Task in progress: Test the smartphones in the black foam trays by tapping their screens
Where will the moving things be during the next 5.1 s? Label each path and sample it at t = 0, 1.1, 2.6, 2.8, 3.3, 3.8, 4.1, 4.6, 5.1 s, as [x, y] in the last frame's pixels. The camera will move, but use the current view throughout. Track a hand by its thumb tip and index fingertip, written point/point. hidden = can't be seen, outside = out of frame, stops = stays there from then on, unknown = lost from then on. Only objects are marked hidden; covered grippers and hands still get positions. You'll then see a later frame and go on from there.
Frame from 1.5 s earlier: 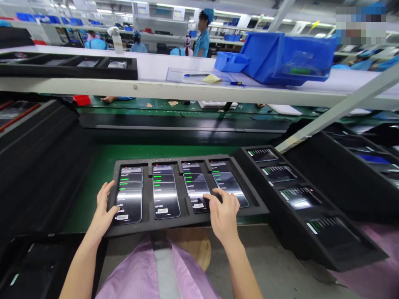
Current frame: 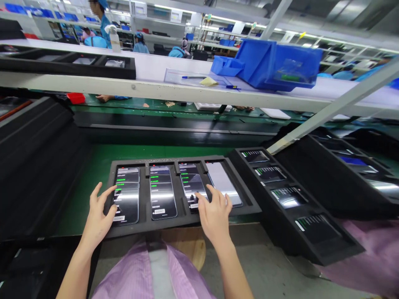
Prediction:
left hand: [113, 202]/[116, 188] [121, 204]/[124, 190] [153, 189]/[150, 170] [152, 188]/[148, 170] [147, 189]/[142, 174] [119, 210]/[114, 192] [116, 209]/[112, 191] [113, 213]/[108, 189] [112, 211]/[108, 183]
right hand: [199, 201]/[192, 195] [192, 191]/[208, 179] [193, 185]/[206, 173] [194, 185]/[207, 173] [204, 185]/[216, 176] [224, 207]/[222, 203] [200, 214]/[194, 206] [164, 217]/[159, 208] [172, 205]/[166, 200]

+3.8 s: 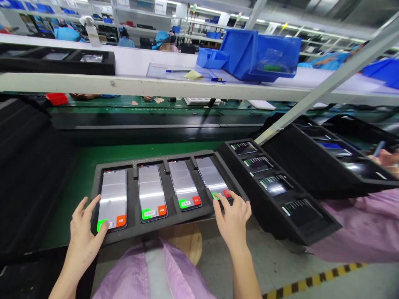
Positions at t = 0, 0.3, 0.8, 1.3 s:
left hand: [105, 217]/[99, 198] [102, 216]/[96, 197] [99, 221]/[92, 196] [98, 218]/[92, 190]
right hand: [214, 203]/[212, 198] [190, 211]/[185, 204] [152, 220]/[148, 210] [160, 205]/[155, 201]

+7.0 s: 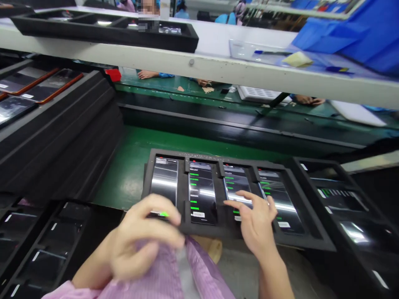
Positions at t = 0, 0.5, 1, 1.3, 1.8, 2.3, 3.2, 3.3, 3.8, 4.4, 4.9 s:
left hand: [171, 227]/[191, 227] [199, 184]/[204, 186] [191, 201]/[201, 199] [187, 196]/[193, 191] [188, 194]/[195, 189] [185, 190]/[191, 185] [176, 186]/[180, 178] [170, 189]/[175, 180] [150, 188]/[158, 176] [152, 192]/[163, 179] [156, 198]/[161, 188]
right hand: [242, 208]/[224, 203] [263, 202]/[245, 198] [308, 221]/[277, 208] [312, 220]/[281, 208] [302, 215]/[275, 207] [272, 211]/[252, 202] [288, 217]/[259, 205] [315, 221]/[280, 207] [311, 219]/[282, 212] [336, 228]/[296, 210] [304, 219]/[281, 209]

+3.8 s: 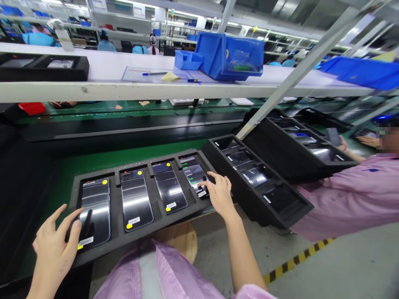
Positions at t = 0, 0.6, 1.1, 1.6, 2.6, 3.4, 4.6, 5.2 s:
left hand: [76, 221]/[83, 203] [78, 224]/[86, 204] [85, 227]/[94, 214] [131, 206]/[138, 202] [108, 199]/[116, 197] [79, 224]/[72, 203] [77, 218]/[72, 202] [82, 231]/[71, 207]
right hand: [208, 183]/[198, 185] [218, 182]/[203, 180] [206, 184]/[197, 184] [172, 195]/[164, 192] [186, 179]/[179, 182] [152, 205]/[141, 208] [203, 190]/[193, 188] [216, 194]/[205, 192]

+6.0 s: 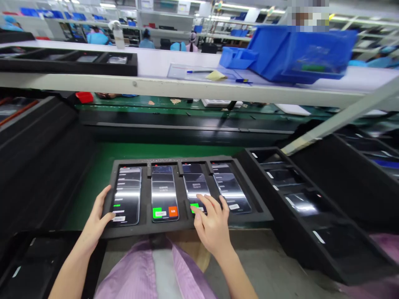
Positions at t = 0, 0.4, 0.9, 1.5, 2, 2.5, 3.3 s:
left hand: [115, 209]/[110, 186] [113, 211]/[110, 186] [113, 206]/[108, 185] [111, 198]/[106, 184] [113, 204]/[105, 184] [115, 209]/[107, 185] [113, 208]/[107, 185]
right hand: [195, 213]/[185, 210] [167, 213]/[155, 208] [177, 210]/[166, 207] [230, 208]/[218, 201] [252, 215]/[239, 205] [248, 216]/[235, 207] [199, 216]/[187, 209]

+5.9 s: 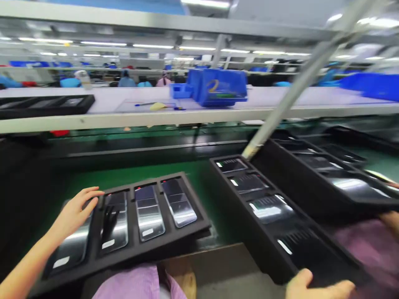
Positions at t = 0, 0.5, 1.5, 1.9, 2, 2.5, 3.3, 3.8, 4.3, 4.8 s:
black foam tray with four smartphones: [268, 212] [219, 200] stops
left hand: [98, 198]/[103, 194] [88, 221]/[79, 206] [102, 220]/[126, 208] [103, 221]/[126, 209] [103, 221]/[126, 210] [83, 244]/[105, 235] [64, 237]/[73, 238] [55, 256]/[53, 225] [55, 261]/[57, 226] [52, 256]/[55, 227]
right hand: [297, 261]/[340, 267] [172, 196]/[182, 194] [146, 201]/[155, 204] [143, 200]/[154, 204] [144, 200]/[153, 204] [160, 210]/[161, 209] [182, 208]/[182, 209] [120, 235]/[115, 233] [115, 237]/[109, 238] [114, 236]/[110, 236]

